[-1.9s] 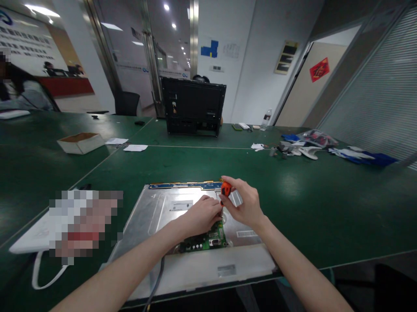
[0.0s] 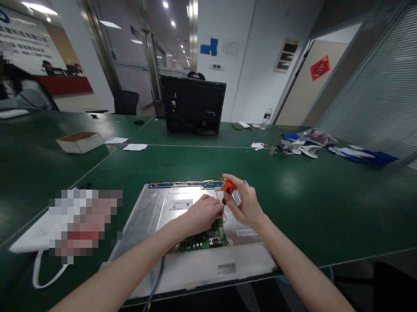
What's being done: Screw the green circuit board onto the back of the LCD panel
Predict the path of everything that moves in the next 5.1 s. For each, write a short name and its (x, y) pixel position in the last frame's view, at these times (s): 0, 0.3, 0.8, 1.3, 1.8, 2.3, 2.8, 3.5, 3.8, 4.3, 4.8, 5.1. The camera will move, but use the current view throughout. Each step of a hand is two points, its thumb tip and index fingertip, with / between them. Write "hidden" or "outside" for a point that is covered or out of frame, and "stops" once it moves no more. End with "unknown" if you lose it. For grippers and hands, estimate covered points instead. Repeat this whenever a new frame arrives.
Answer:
orange-handled screwdriver: (227, 191) (227, 190) (228, 192) (227, 191) (229, 191) (231, 192) (236, 191) (237, 186) (256, 197) (273, 229) (268, 224) (263, 221)
left hand: (220, 216)/(223, 215) (220, 215)/(222, 216) (221, 215)/(222, 215) (221, 216)/(222, 214) (221, 216)/(222, 215) (219, 216)/(220, 216) (210, 200)/(214, 199) (187, 205)/(189, 205) (188, 205)/(189, 208) (224, 242)/(228, 247) (227, 243)/(232, 247) (227, 246)/(233, 248)
right hand: (227, 195)/(223, 176) (226, 195)/(223, 178) (227, 198)/(224, 182) (225, 196)/(225, 180) (223, 196)/(225, 182) (224, 195)/(230, 181) (230, 192)/(239, 177) (230, 187)/(237, 173) (247, 197)/(257, 180) (264, 229)/(274, 210) (259, 225)/(265, 206) (255, 222)/(261, 203)

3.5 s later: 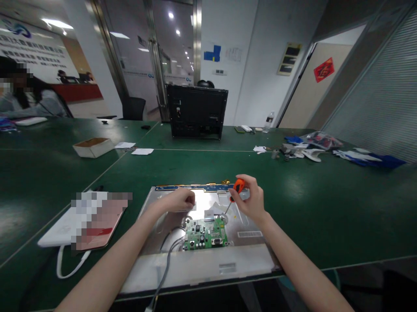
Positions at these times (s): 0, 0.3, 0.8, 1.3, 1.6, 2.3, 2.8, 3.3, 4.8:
orange-handled screwdriver: (237, 190) (253, 200) (267, 229) (263, 225) (258, 222) (252, 212) (240, 210) (241, 208) (239, 217)
left hand: (191, 207)/(192, 207) (191, 207)/(193, 210) (225, 242)/(229, 247) (227, 243)/(232, 248) stops
right hand: (230, 191)/(236, 178) (245, 200)/(254, 185) (260, 230)/(268, 212) (255, 226)/(261, 208) (252, 223)/(257, 206) (243, 214)/(248, 195) (233, 209)/(236, 195) (234, 209)/(236, 194) (231, 221)/(235, 206)

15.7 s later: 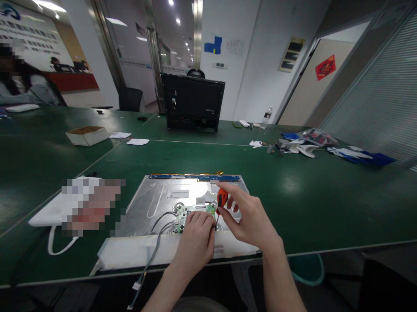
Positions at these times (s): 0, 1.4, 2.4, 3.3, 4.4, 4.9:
right hand: (224, 210)/(217, 186) (220, 209)/(221, 194) (223, 210)/(219, 193) (223, 209)/(219, 194) (225, 210)/(219, 187) (223, 208)/(218, 192)

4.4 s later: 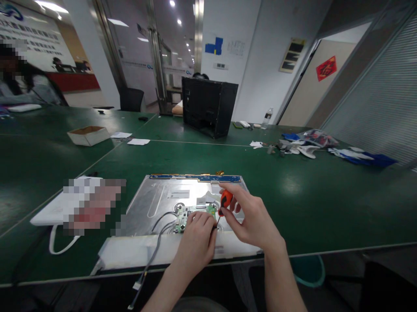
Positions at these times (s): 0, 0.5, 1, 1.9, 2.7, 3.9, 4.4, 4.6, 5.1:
orange-handled screwdriver: (225, 201) (226, 203) (225, 201) (224, 201) (216, 200) (226, 198) stops
right hand: (226, 211)/(220, 187) (224, 208)/(219, 192) (226, 207)/(218, 186) (225, 207)/(218, 190) (215, 207)/(209, 191) (220, 201)/(217, 193) (224, 204)/(217, 192) (219, 201)/(216, 190) (223, 207)/(216, 192)

